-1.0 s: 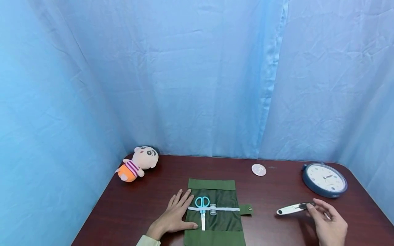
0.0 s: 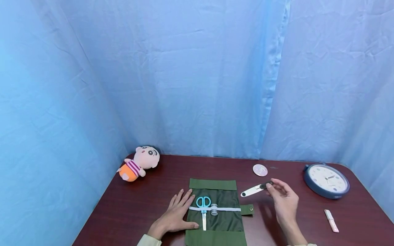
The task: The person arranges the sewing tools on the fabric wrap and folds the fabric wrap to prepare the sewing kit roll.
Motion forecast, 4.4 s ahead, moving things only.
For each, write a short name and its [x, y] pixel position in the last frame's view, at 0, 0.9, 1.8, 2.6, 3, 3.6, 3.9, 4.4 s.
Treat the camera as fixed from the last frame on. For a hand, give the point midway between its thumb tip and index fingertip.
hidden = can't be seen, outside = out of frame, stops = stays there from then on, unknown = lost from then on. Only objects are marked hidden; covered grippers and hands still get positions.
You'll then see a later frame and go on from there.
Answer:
white thread snips with black blades: [255, 189] [231, 190] [228, 197] [225, 201] [223, 205] [222, 212] stops
right hand: [270, 180] [246, 178] [239, 183] [230, 183] [226, 186] [222, 192] stops

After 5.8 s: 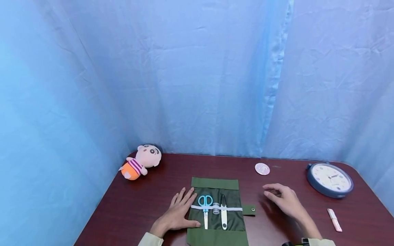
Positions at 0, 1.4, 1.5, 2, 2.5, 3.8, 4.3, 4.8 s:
small white-pink tube: [334, 220] [334, 220] [334, 220] [334, 219] [333, 219] [336, 214] [335, 211] [331, 205]
right hand: [266, 188] [333, 208] [332, 209] [329, 213] [325, 211] [336, 205] [336, 204] [329, 196]

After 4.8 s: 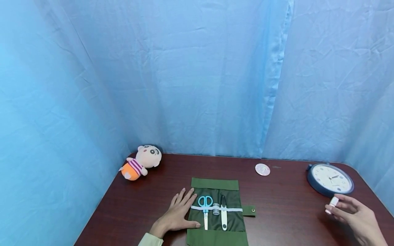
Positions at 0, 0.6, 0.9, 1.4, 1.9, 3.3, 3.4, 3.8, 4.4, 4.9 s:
small white-pink tube: [331, 206] [311, 196] [300, 192] [286, 188] [270, 186] [240, 192] [239, 193] [237, 195] stops
right hand: [330, 197] [311, 190] [299, 186] [285, 183] [269, 181] [241, 188] [240, 189] [239, 191] stops

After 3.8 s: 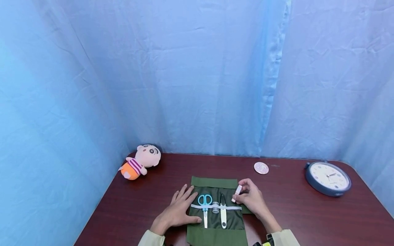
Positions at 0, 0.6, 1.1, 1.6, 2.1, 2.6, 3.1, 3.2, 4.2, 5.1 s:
small white-pink tube: [236, 193] [236, 194] [236, 196] [236, 196] [235, 198] [234, 198] stops
left hand: [203, 203] [227, 203] [234, 207] stops

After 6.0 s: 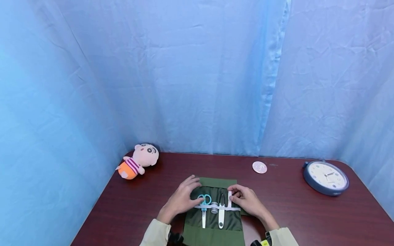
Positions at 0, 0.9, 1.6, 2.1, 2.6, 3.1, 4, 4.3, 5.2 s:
small white-pink tube: [230, 200] [229, 201] [229, 206] stops
left hand: [206, 191] [200, 204] unknown
right hand: [231, 192] [231, 193] [231, 196] [230, 198] [230, 198] [231, 197] [234, 220] [233, 238] [243, 236]

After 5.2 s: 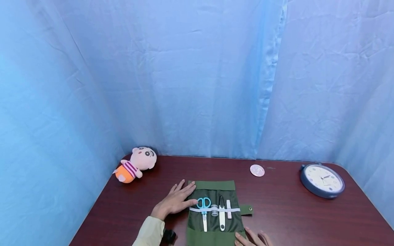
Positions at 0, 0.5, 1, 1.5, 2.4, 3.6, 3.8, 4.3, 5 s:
white thread snips with black blades: [222, 215] [226, 212] [231, 206] [232, 202] [232, 199] stops
small white-pink tube: [229, 209] [231, 205] [233, 198] [232, 195] [228, 191] stops
green fabric tool wrap: [215, 213] [219, 210] [222, 208] [224, 207] [225, 206] [229, 207] stops
left hand: [200, 191] [198, 195] [196, 202] [198, 212] [201, 228] [209, 236] [210, 229] [210, 227] [205, 231]
right hand: [241, 240] [247, 238] [254, 227] [255, 215] [251, 200] [249, 192] [251, 196] [250, 224] [258, 233]

